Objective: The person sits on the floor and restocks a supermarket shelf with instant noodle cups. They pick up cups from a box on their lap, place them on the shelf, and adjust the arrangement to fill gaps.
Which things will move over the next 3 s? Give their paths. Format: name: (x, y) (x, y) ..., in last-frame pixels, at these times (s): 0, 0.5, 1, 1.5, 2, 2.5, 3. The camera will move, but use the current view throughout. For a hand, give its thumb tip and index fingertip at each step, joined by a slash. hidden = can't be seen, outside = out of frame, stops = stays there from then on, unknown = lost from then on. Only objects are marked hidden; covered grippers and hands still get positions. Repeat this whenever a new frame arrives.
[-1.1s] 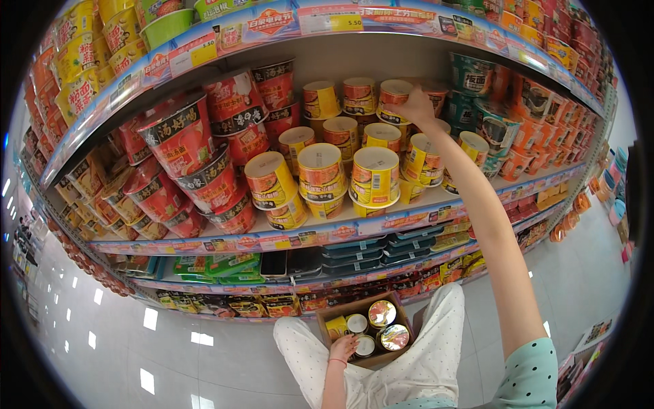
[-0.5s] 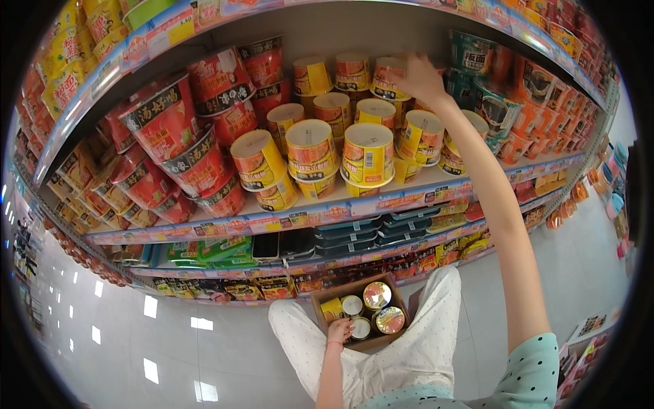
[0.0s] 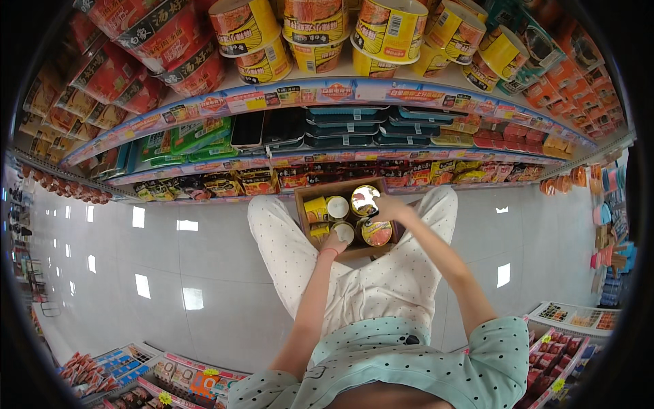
yellow instant noodle cup: (375, 232) (367, 227) (369, 225) outside outside hidden hidden
left hand: (345, 242)/(333, 231) (357, 236)/(349, 240) (315, 220)/(351, 211) (330, 213)/(350, 214) (330, 216)/(348, 217) (335, 228)/(342, 228) (335, 229)/(339, 230)
right hand: (369, 224)/(374, 200) (357, 234)/(380, 204) (370, 247)/(375, 208) (492, 13)/outside (452, 0)/outside (450, 118)/(448, 84) (356, 219)/(359, 184)

